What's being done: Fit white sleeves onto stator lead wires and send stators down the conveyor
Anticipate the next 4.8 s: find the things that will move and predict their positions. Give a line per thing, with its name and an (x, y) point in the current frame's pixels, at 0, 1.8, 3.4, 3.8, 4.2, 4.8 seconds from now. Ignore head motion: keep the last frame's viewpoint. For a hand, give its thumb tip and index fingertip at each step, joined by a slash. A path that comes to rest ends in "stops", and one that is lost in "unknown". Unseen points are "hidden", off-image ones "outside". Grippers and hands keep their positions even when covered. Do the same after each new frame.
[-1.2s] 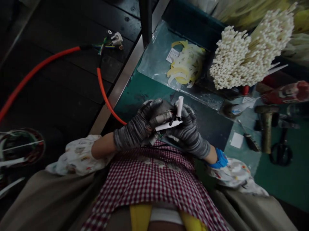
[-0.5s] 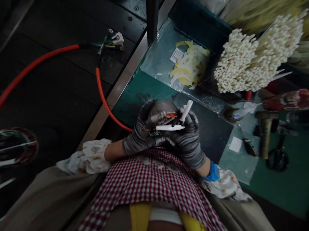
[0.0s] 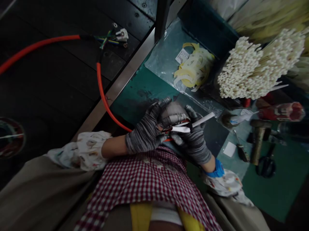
stator with white-sleeved leads and orange cable: (173, 121) (167, 109) (166, 110) (166, 108) (162, 110) (159, 102)
left hand: (170, 132)/(183, 117) (161, 117)/(162, 117) (166, 121)/(169, 116) (166, 120)/(165, 117) (163, 119)/(163, 118) (140, 104)/(151, 111)
right hand: (173, 133)/(169, 126) (236, 130)/(240, 129) (171, 118)/(168, 115) (167, 131)/(163, 131) (174, 96)/(169, 95) (159, 92)/(156, 81)

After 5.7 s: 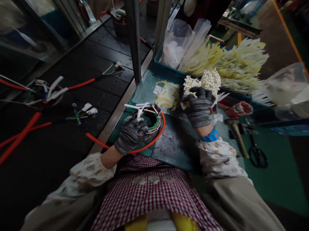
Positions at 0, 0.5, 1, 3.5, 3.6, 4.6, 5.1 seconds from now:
stator with white-sleeved leads and orange cable: (149, 122) (151, 120) (151, 121) (149, 122) (149, 124) (155, 136) (165, 129)
thin white lacing tie: hidden (156, 133) (151, 136) (154, 141) stops
left hand: (148, 131)/(147, 130) (149, 132)/(147, 130) (147, 134)/(149, 131) (144, 117)/(142, 111) (144, 118)/(142, 112) (153, 140)/(157, 124) (170, 123)/(169, 117)
right hand: (181, 101)/(183, 101) (176, 129)/(182, 134) (152, 149)/(151, 145) (166, 143)/(168, 139) (161, 146)/(162, 141) (163, 146)/(159, 145) (173, 139)/(172, 140)

